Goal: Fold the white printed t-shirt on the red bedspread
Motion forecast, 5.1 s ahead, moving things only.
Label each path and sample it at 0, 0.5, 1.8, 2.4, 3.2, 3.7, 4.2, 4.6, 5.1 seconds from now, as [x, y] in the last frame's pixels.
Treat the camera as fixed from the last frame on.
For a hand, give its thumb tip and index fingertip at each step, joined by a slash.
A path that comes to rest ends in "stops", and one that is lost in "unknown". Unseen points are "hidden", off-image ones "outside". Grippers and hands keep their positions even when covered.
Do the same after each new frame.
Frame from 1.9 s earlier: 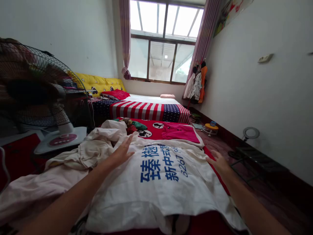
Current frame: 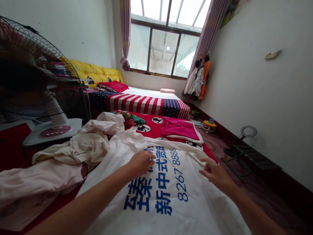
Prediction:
white printed t-shirt: [159, 183] [160, 177] [157, 161] [155, 160] [158, 181] [158, 181] [158, 181] [169, 184] [169, 177]
left hand: [154, 164]/[155, 165] [157, 160]/[158, 151] [156, 156]/[148, 145] [156, 156]/[147, 145] [154, 157]/[148, 146] [154, 157]/[147, 146] [154, 164]/[150, 150] [106, 220]/[115, 207] outside
right hand: [200, 169]/[200, 163] [207, 148]/[208, 149] [145, 125]/[144, 126] [136, 127]/[137, 120] [167, 163]/[165, 150] [214, 183]/[210, 174] [205, 211]/[198, 194] outside outside

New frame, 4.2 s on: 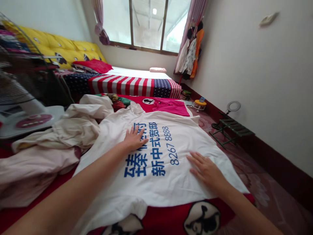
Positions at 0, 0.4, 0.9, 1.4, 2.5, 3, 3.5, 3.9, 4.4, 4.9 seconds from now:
white printed t-shirt: [156, 157] [163, 156] [161, 150] [165, 141] [155, 147] [156, 151] [152, 145] [149, 139] [151, 135] [149, 136]
left hand: [148, 141]/[143, 130] [107, 187]/[115, 177] outside/[88, 225] [104, 144]/[105, 140] [133, 145]/[132, 141] unknown
right hand: [192, 169]/[187, 159] [153, 215]/[141, 206] [136, 210]/[129, 220] [150, 151]/[151, 147] [242, 188]/[230, 169] [241, 172]/[244, 176] unknown

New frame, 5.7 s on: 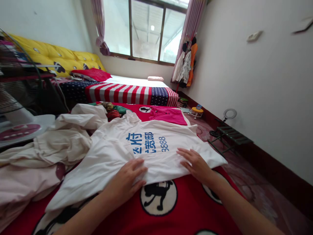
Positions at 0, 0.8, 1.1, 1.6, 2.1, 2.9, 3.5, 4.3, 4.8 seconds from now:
white printed t-shirt: [142, 151] [142, 151] [142, 151] [146, 147] [148, 146] [150, 149] [149, 145] [144, 144] [143, 160]
left hand: [143, 179]/[147, 169] [84, 183]/[87, 184] [128, 145]/[132, 139] [133, 121]/[136, 116] [130, 111]/[132, 111] [122, 168]/[128, 166] [113, 163]/[122, 152] [107, 141]/[112, 137] unknown
right hand: [186, 157]/[181, 150] [155, 169]/[155, 172] [153, 156]/[152, 158] [155, 142]/[155, 143] [156, 142]/[155, 143] [186, 127]/[184, 126] [170, 132]/[169, 129] [180, 127]/[177, 127] [196, 122]/[192, 119]

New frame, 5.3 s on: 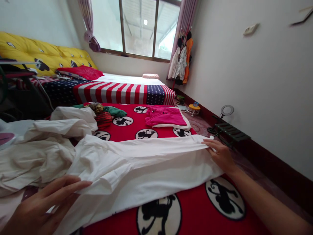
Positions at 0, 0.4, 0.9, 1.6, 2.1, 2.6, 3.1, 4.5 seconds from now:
white printed t-shirt: [139, 171] [144, 170] [146, 172] [138, 170] [140, 168] [137, 167] [143, 168] [141, 168]
right hand: [208, 147]/[201, 144] [210, 155]/[205, 154] [167, 177]/[164, 174] [93, 158]/[102, 153] [97, 200]/[84, 186] [103, 184]/[96, 174] [121, 168]/[115, 172] [87, 158]/[83, 145]

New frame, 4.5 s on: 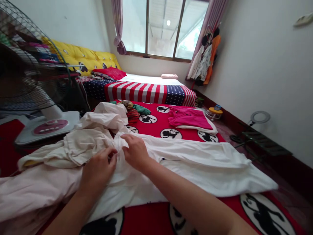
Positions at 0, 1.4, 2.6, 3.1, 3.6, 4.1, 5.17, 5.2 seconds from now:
white printed t-shirt: [169, 166] [173, 167] [157, 164] [158, 164] [165, 163] [165, 164] [160, 163] [160, 163]
left hand: [115, 154]/[116, 154] [157, 150]/[156, 152] [156, 154]/[150, 140] [156, 154]/[150, 140] [184, 173]/[186, 168] [176, 139]/[171, 139] [186, 151]/[185, 147] [187, 154]/[186, 149]
right hand: [123, 148]/[120, 137] [197, 152]/[195, 154] [221, 141]/[225, 141] [235, 144]/[234, 143] [229, 170]/[223, 165] [220, 141]/[216, 140] [228, 153]/[231, 152] [228, 156]/[229, 153]

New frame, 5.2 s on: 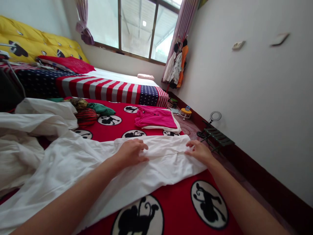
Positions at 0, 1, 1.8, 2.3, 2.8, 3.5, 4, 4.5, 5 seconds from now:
white printed t-shirt: [117, 171] [121, 168] [118, 170] [101, 178] [56, 200] [82, 182] [120, 188] [124, 194] [120, 192]
left hand: [146, 156]/[147, 151] [150, 139]/[152, 139] [161, 171]/[160, 156] [144, 172]/[143, 155] [11, 152]/[61, 150] unknown
right hand: [186, 152]/[187, 149] [178, 137]/[173, 135] [188, 147]/[195, 151] unknown

